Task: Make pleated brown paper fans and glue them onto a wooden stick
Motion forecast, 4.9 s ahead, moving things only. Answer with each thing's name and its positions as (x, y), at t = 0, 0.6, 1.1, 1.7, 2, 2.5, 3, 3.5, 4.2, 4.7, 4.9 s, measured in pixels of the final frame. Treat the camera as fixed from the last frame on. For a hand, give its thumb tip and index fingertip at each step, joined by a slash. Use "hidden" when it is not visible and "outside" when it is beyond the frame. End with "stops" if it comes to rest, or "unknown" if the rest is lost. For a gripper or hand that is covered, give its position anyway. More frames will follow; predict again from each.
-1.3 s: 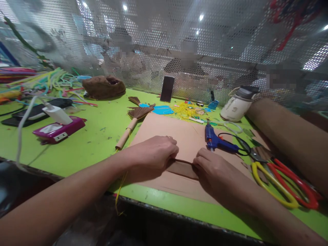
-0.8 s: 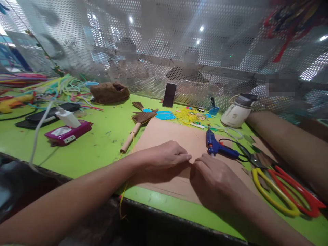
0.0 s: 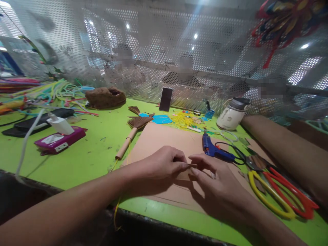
brown paper piece being pleated: (188, 172) (189, 171) (190, 174) (187, 173) (189, 170) (189, 169) (191, 161) (196, 176) (183, 178) stops
left hand: (187, 165)/(186, 173) (191, 166)/(186, 174) (187, 168)/(186, 176) (185, 168)/(177, 176) (181, 166)/(174, 172) (178, 162)/(172, 168) (179, 160)/(173, 164) (195, 181)/(193, 187) (180, 170)/(180, 173) (178, 168)/(177, 174) (178, 169)/(174, 176)
right hand: (197, 173)/(189, 166) (194, 172)/(191, 176) (196, 169)/(195, 180) (198, 169)/(198, 179) (198, 166)/(202, 177) (199, 162)/(207, 174) (210, 152)/(205, 156) (202, 176)/(199, 176) (187, 171)/(186, 178) (193, 172)/(190, 179) (194, 175)/(193, 182)

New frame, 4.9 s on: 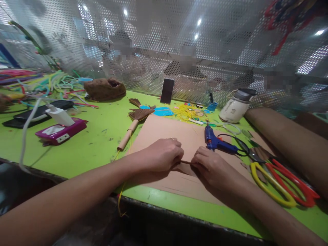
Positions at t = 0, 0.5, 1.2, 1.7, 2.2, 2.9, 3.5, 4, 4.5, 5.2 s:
brown paper piece being pleated: (184, 168) (185, 167) (184, 164) (187, 167) (190, 163) (191, 162) (192, 163) (193, 155) (203, 165) (184, 165)
left hand: (180, 160)/(176, 166) (177, 159)/(175, 166) (184, 152)/(183, 164) (190, 160)/(187, 170) (191, 160)/(185, 171) (194, 161)/(182, 172) (181, 161)/(178, 170) (183, 153)/(175, 162) (199, 169)/(195, 177) (181, 161)/(179, 166)
right hand: (196, 165)/(194, 172) (199, 168)/(199, 174) (197, 166)/(199, 175) (197, 167)/(195, 171) (195, 161)/(193, 170) (197, 166)/(201, 178) (199, 161)/(202, 173) (210, 147)/(212, 159) (207, 159)/(202, 166) (187, 163)/(184, 169)

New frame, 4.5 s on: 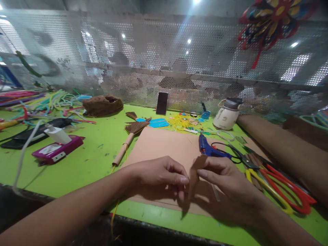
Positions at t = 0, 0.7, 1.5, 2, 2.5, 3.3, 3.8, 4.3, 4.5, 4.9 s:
brown paper piece being pleated: (194, 176) (180, 177) (180, 180) (180, 179) (181, 177) (181, 175) (183, 175) (182, 172) (184, 170) (185, 169)
left hand: (191, 181)/(188, 189) (176, 173)/(175, 179) (175, 172)/(176, 177) (179, 171)/(177, 177) (176, 170)/(172, 176) (174, 168)/(171, 174) (172, 172)/(171, 176) (176, 168)/(175, 177) (180, 167)/(176, 183) (183, 169)/(182, 180)
right hand: (197, 170)/(193, 178) (182, 175)/(181, 181) (189, 175)/(185, 183) (184, 178)/(186, 182) (192, 177)/(193, 184) (193, 173)/(193, 181) (196, 177)/(195, 183) (194, 179)/(195, 187) (195, 182)/(197, 190) (192, 183)/(185, 174)

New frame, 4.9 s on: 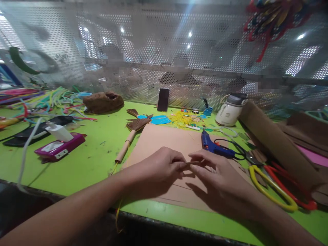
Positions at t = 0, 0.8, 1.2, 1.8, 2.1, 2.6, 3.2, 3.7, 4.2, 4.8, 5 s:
brown paper piece being pleated: (189, 165) (190, 167) (190, 168) (191, 163) (195, 160) (200, 171) (184, 175) stops
left hand: (186, 166)/(185, 176) (185, 169)/(182, 174) (184, 170)/(182, 171) (183, 163)/(179, 168) (182, 160)/(177, 166) (196, 186)/(196, 191) (182, 172)/(181, 178) (180, 169)/(181, 171) (182, 169)/(178, 174) (178, 169)/(175, 175) (179, 169)/(176, 175)
right hand: (195, 180)/(188, 171) (198, 166)/(201, 172) (199, 166)/(198, 173) (200, 160)/(206, 170) (212, 148)/(211, 160) (202, 173)/(201, 180) (187, 174)/(191, 185) (187, 169)/(186, 175) (187, 170)/(187, 177) (192, 174)/(193, 181) (193, 174)/(191, 180)

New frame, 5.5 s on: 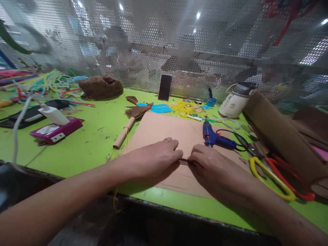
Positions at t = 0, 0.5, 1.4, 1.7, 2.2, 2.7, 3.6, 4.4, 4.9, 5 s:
brown paper piece being pleated: (184, 161) (185, 161) (180, 155) (185, 154) (187, 152) (190, 151) (191, 151) (193, 147) (192, 150) (193, 151)
left hand: (177, 161)/(175, 164) (177, 160)/(177, 163) (176, 136)/(180, 143) (186, 152)/(181, 169) (182, 152)/(181, 161) (186, 152)/(189, 157) (187, 154)/(190, 158) (188, 147)/(186, 153) (190, 153)/(192, 153) (191, 153)/(191, 159)
right hand: (193, 163)/(193, 170) (196, 163)/(197, 172) (195, 162)/(195, 171) (194, 166)/(196, 175) (190, 162)/(185, 157) (196, 154)/(192, 159) (200, 156)/(195, 161) (204, 151)/(200, 156) (199, 154)/(195, 160) (199, 154)/(195, 162)

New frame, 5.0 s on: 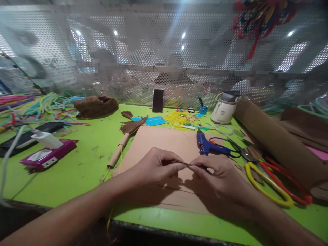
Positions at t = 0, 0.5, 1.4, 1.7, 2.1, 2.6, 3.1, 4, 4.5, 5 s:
brown paper piece being pleated: (187, 165) (183, 168) (184, 170) (183, 169) (189, 165) (178, 172) (178, 177) (180, 176) (180, 175) (179, 172)
left hand: (184, 168)/(186, 173) (187, 169)/(183, 182) (183, 170)/(177, 174) (182, 166)/(176, 176) (178, 165)/(176, 171) (182, 163)/(185, 168) (174, 173)/(175, 178) (173, 174)/(171, 180) (171, 174)/(168, 180) (171, 168)/(169, 176)
right hand: (193, 168)/(190, 176) (187, 171)/(187, 183) (191, 169)/(199, 180) (189, 170)/(192, 185) (196, 172)/(187, 160) (185, 179)/(183, 185) (182, 175)/(181, 181) (189, 177)/(191, 184) (193, 180)/(196, 187) (191, 181)/(194, 189)

